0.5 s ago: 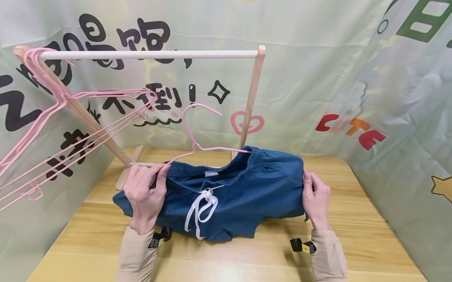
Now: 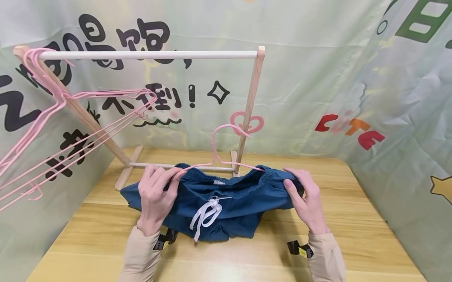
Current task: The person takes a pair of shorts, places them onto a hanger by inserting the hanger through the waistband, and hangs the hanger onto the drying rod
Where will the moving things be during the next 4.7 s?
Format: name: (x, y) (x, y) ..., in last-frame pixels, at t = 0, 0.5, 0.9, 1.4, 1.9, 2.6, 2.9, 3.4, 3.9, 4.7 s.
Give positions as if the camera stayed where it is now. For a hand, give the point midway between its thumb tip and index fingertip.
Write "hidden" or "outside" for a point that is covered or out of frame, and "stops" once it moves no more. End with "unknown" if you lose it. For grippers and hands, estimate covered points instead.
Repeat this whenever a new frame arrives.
blue shorts with white drawstring: (226, 204) (229, 205) (234, 202) (235, 203) (230, 200) (222, 197) (206, 189) (181, 173) (165, 167) (158, 151)
pink wire hanger: (215, 160) (219, 159) (233, 151) (233, 153) (224, 146) (212, 140) (188, 131) (150, 120) (132, 112) (128, 91)
left hand: (185, 171) (191, 172) (183, 163) (178, 170) (166, 162) (151, 160) (129, 158) (92, 160) (70, 153) (73, 135)
right hand: (291, 175) (301, 179) (314, 177) (313, 177) (312, 173) (315, 171) stops

